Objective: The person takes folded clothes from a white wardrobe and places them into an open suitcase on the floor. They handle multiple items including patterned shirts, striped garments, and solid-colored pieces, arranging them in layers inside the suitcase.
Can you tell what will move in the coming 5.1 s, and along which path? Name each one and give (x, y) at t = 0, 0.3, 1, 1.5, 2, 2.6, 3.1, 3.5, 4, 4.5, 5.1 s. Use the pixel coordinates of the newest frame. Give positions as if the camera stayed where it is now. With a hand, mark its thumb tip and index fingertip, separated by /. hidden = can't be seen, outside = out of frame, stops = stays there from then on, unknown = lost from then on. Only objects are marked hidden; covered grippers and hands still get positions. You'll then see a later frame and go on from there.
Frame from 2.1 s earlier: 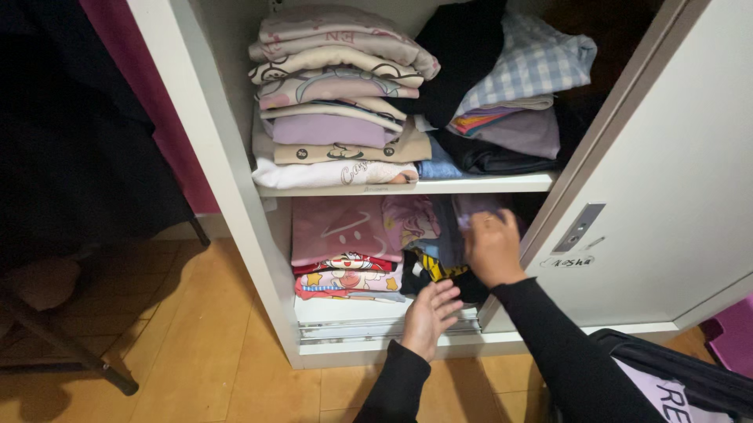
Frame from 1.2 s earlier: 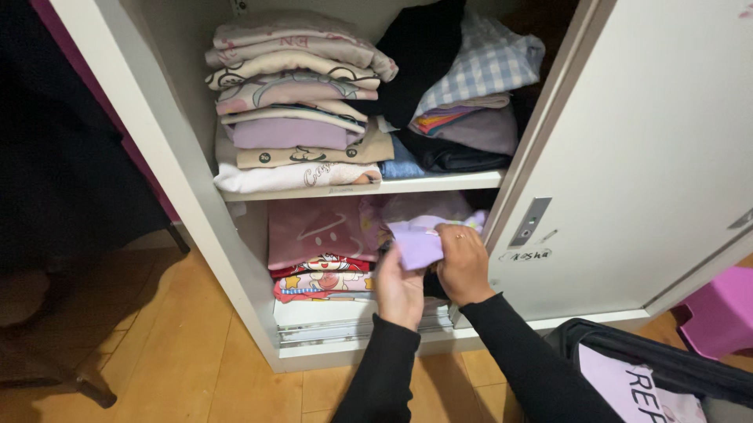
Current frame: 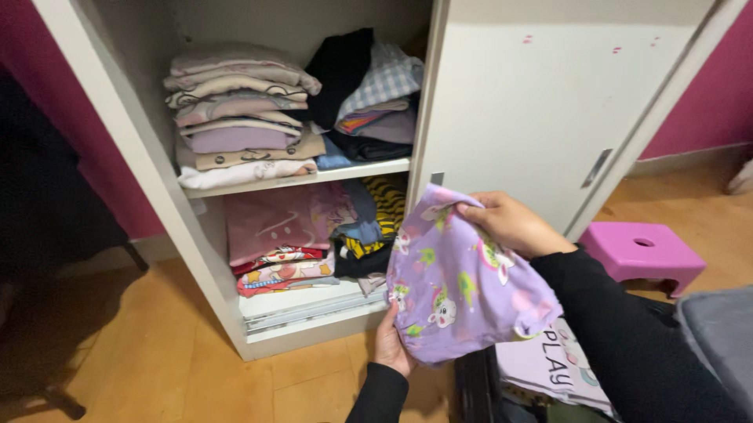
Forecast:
purple unicorn-print garment: (465, 280) (521, 288) (547, 289) (544, 299) (560, 304) (628, 359) (600, 335) (574, 358) (596, 355) (569, 341) (569, 341)
left hand: (394, 300)/(418, 290) (435, 296)/(452, 290) (498, 285)/(534, 282) (499, 282)/(521, 271) (514, 276)/(543, 270) (551, 316)/(540, 301) (515, 380)/(500, 374) (523, 387)/(506, 375) (478, 304)/(483, 303) (372, 278)/(381, 277) (334, 277)/(345, 274)
right hand: (460, 210)/(452, 218) (551, 223)/(554, 237) (515, 314)/(523, 289) (598, 353)/(597, 309) (616, 343)/(633, 334) (650, 356)/(636, 345) (619, 339)/(607, 332) (587, 366)/(596, 351) (532, 323)/(545, 307) (396, 274)/(397, 270) (383, 231)/(388, 227)

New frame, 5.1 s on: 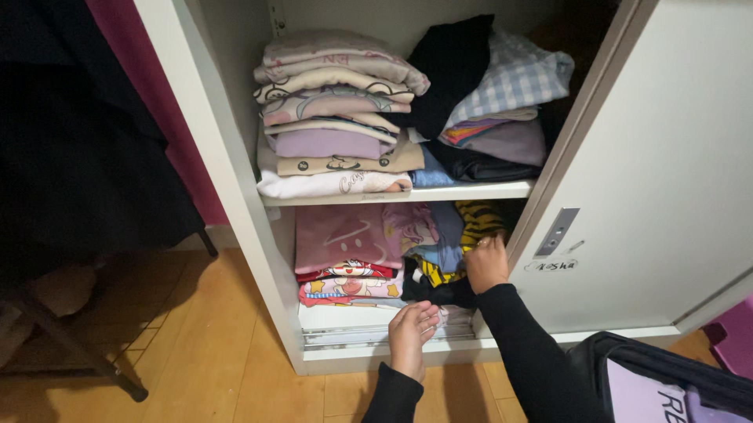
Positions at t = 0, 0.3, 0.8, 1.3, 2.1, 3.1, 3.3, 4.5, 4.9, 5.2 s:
yellow tiger-striped garment: (480, 223) (462, 212) (428, 266) (452, 326) (615, 409) outside outside outside outside outside
left hand: (416, 307)/(429, 305) (422, 308)/(437, 304) (387, 300)/(410, 280) (405, 328)/(434, 306) (554, 347)/(589, 342) outside outside outside (634, 422)/(644, 422) (486, 336)/(499, 333)
right hand: (474, 256)/(480, 251) (476, 226)/(480, 223) (406, 291)/(417, 293) (465, 272)/(446, 284) (627, 367)/(589, 364) outside outside outside (696, 406)/(694, 403) (508, 325)/(504, 312)

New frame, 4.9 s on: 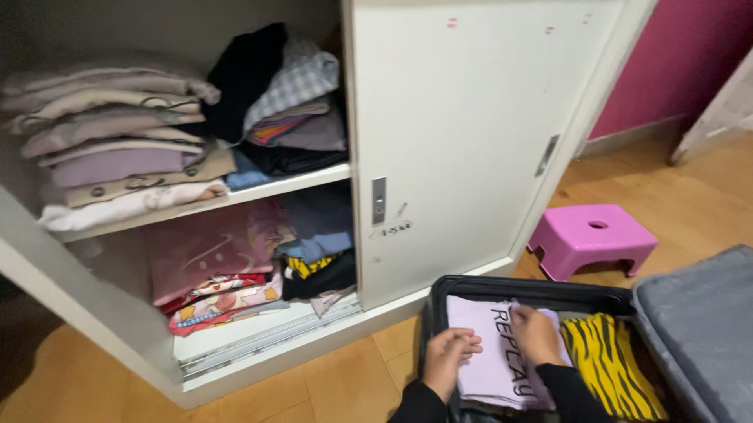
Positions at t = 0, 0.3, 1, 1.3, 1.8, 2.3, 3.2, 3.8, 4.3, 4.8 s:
slate blue garment: (319, 220) (319, 220) (319, 220) (313, 219) (268, 250) (365, 289) (509, 311) (544, 334) (506, 298) (557, 338)
left hand: (465, 338)/(473, 335) (351, 309)/(363, 303) (280, 301)/(294, 294) (290, 304)/(306, 298) (264, 301)/(274, 299) (295, 316)/(325, 305) (458, 237)/(472, 239) (479, 305)/(485, 308) (492, 274)/(493, 263) (530, 304)/(534, 296)
right hand: (514, 311)/(515, 310) (364, 293)/(360, 283) (336, 242)/(319, 221) (327, 227)/(319, 216) (260, 199)/(253, 183) (368, 191)/(384, 188) (588, 304)/(549, 298) (590, 305)/(570, 287) (540, 332)/(531, 319) (589, 333)/(572, 318)

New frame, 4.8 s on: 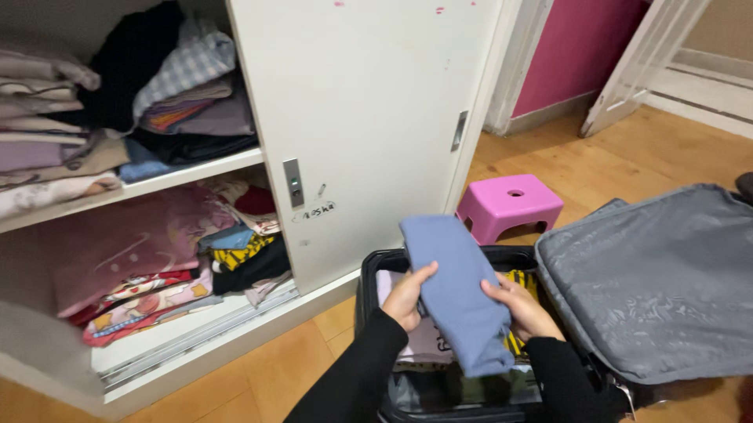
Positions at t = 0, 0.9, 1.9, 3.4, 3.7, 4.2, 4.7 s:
slate blue garment: (459, 291) (465, 320) (468, 318) hidden hidden (450, 293) (450, 293)
pink unicorn-print garment: (195, 215) (195, 215) (195, 215) (192, 213) (181, 219) (174, 329) (227, 267)
left hand: (433, 264)/(440, 257) (448, 321)/(432, 289) (418, 297)/(417, 289) (178, 299)/(195, 289) (184, 291)/(205, 283) (154, 329)/(185, 303) (211, 292)/(252, 251)
right hand: (485, 283)/(475, 273) (499, 339)/(497, 319) (494, 356)/(508, 344) (192, 230)/(188, 230) (169, 226)/(170, 227) (121, 326)/(145, 316) (191, 245)/(207, 241)

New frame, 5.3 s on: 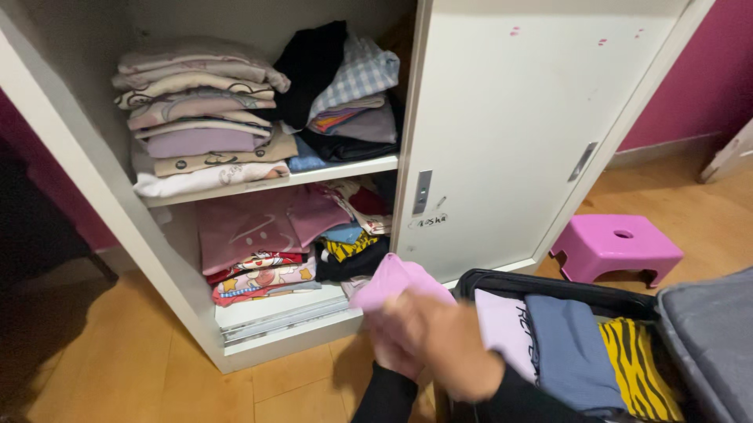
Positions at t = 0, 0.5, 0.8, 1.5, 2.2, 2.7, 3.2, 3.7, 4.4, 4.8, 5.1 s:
pink unicorn-print garment: (402, 291) (483, 325) (532, 337) (506, 347) (506, 339) (501, 323) stops
pink shirt with small cartoon print: (315, 214) (315, 214) (315, 214) (315, 214) (315, 214) (315, 214) (315, 214) (320, 201) (344, 253) (458, 277) (588, 249)
left hand: (363, 293)/(404, 268) (432, 281)/(485, 278) (482, 280)/(531, 299) (445, 309)/(470, 317) (414, 300)/(432, 300) (333, 291)/(349, 286) (295, 291)/(311, 285) (294, 288)/(310, 283) (329, 226)/(309, 204) (459, 210)/(463, 204) (510, 255)/(521, 242)
right hand: (394, 327)/(401, 313) (488, 272)/(486, 285) (556, 302)/(546, 293) (512, 319)/(520, 304) (481, 319)/(483, 307) (372, 260)/(373, 258) (318, 241)/(320, 220) (332, 204)/(334, 201) (338, 208)/(334, 210) (510, 268)/(503, 261) (659, 281)/(640, 259)

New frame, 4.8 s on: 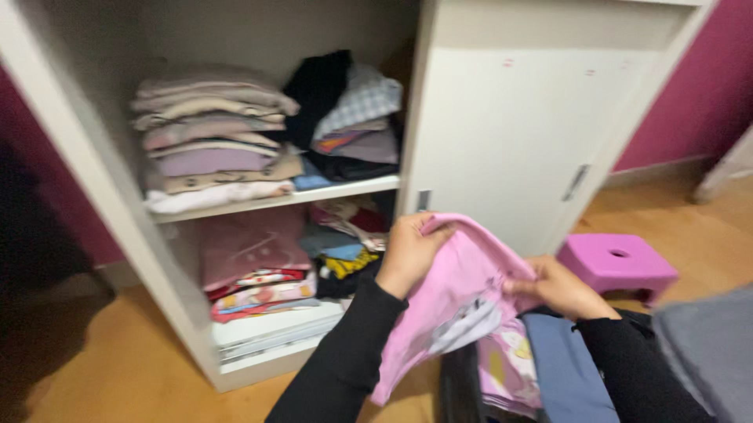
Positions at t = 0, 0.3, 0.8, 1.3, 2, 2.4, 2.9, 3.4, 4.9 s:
pink shirt with small cartoon print: (453, 294) (577, 268) (550, 373) (540, 363) (530, 352) (707, 352) (626, 379) (630, 379) hidden
left hand: (453, 229)/(457, 223) (504, 273)/(515, 260) (508, 352)/(499, 349) (512, 339)/(509, 314) (518, 336)/(507, 308) (520, 337)/(512, 312) (524, 336)/(516, 316) (521, 333)/(519, 317) (318, 273)/(330, 270)
right hand: (504, 286)/(498, 279) (651, 300)/(631, 278) (599, 368)/(595, 363) (569, 347)/(582, 348) (556, 358)/(541, 339) (692, 365)/(714, 347) (602, 364)/(619, 347) (588, 351)/(606, 343) (366, 241)/(359, 215)

